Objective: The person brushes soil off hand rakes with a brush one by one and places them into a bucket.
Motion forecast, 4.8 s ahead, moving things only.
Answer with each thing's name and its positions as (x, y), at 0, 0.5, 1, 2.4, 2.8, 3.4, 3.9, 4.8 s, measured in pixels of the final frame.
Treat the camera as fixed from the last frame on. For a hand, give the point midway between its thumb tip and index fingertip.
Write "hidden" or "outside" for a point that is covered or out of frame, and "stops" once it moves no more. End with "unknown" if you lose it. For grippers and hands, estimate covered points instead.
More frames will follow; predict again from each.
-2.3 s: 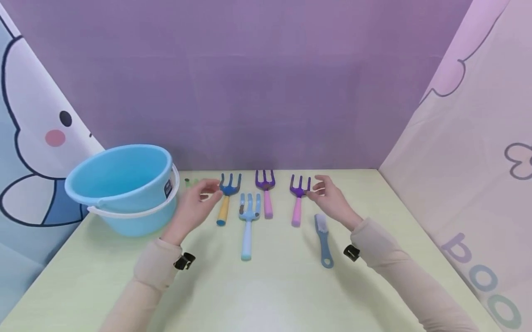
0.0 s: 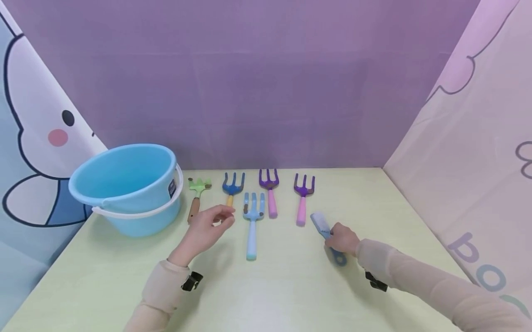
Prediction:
blue scrub brush with white bristles: (327, 237) (328, 236) (331, 232) (331, 223) (328, 217) (320, 210) stops
left hand: (233, 215) (232, 217) (233, 220) (231, 227) (225, 222) (204, 200) (197, 202) (196, 208)
right hand: (329, 245) (327, 245) (331, 240) (329, 226) (325, 219) (316, 212) (315, 211) (315, 215)

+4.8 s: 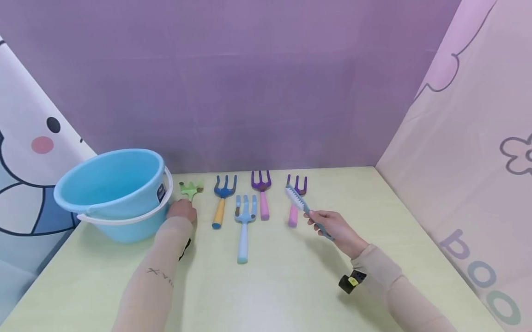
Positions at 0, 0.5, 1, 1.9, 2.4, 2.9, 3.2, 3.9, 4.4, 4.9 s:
blue scrub brush with white bristles: (308, 211) (307, 212) (307, 213) (303, 212) (301, 212) (293, 215) (291, 216) (293, 214) (291, 202) (285, 201)
green hand rake with wooden handle: (190, 198) (190, 199) (197, 194) (214, 185) (222, 192) (228, 202) (231, 209) (234, 215) (240, 216) (244, 218)
right hand: (306, 216) (306, 216) (305, 218) (302, 217) (300, 218) (295, 220) (294, 222) (295, 218) (296, 209) (288, 204)

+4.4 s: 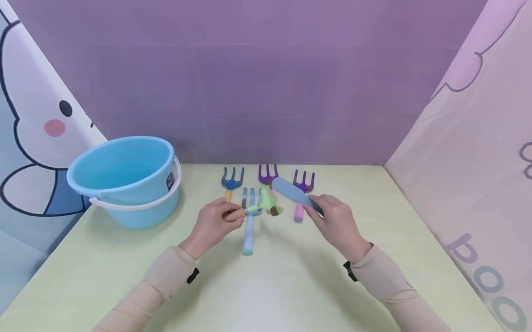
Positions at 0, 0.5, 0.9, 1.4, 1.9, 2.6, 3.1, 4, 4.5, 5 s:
blue scrub brush with white bristles: (300, 197) (295, 197) (295, 195) (301, 187) (294, 197) (295, 195) (299, 187) (297, 189) (293, 195) (297, 188)
right hand: (305, 205) (298, 200) (298, 200) (303, 196) (297, 202) (299, 200) (302, 196) (301, 197) (296, 198) (302, 196)

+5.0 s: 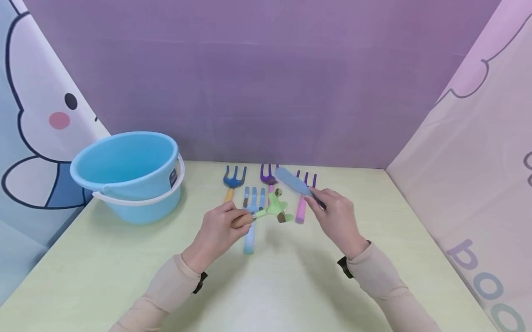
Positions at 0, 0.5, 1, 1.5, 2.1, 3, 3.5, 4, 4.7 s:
blue scrub brush with white bristles: (301, 188) (293, 197) (296, 192) (300, 189) (309, 188) (297, 198) (294, 199) (302, 193) (292, 204)
green hand rake with wooden handle: (258, 214) (261, 212) (259, 214) (257, 214) (254, 208) (258, 217) (257, 216) (254, 215) (246, 214)
left hand: (247, 222) (250, 221) (250, 221) (247, 221) (246, 216) (246, 225) (246, 226) (241, 225) (234, 225)
right hand: (305, 196) (297, 198) (299, 200) (301, 201) (309, 200) (301, 212) (295, 208) (302, 206) (296, 217)

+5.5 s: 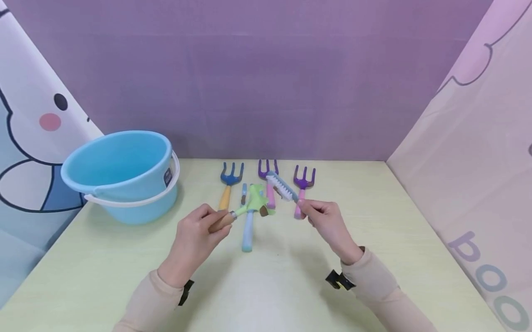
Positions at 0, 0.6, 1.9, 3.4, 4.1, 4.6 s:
blue scrub brush with white bristles: (294, 197) (283, 217) (282, 217) (280, 220) (282, 218) (279, 207)
green hand rake with wooden handle: (239, 211) (235, 202) (232, 200) (230, 203) (231, 201) (233, 198)
left hand: (227, 222) (224, 215) (220, 213) (219, 216) (220, 215) (222, 212)
right hand: (296, 208) (291, 221) (289, 224) (287, 228) (290, 227) (288, 212)

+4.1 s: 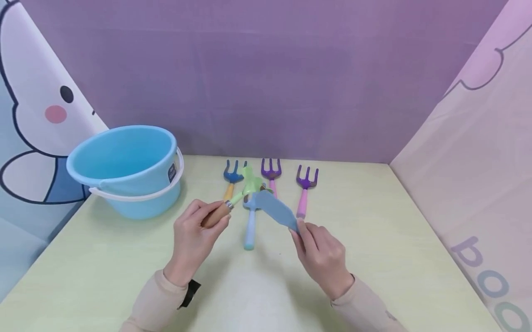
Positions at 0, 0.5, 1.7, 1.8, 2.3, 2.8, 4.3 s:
blue scrub brush with white bristles: (286, 217) (284, 206) (292, 196) (294, 195) (283, 199) stops
green hand rake with wooden handle: (235, 198) (237, 196) (242, 193) (242, 192) (241, 192) (244, 195) (246, 198)
left hand: (224, 212) (226, 210) (231, 204) (231, 204) (231, 204) (234, 205) (236, 207)
right hand: (294, 226) (293, 212) (294, 207) (295, 206) (287, 209) stops

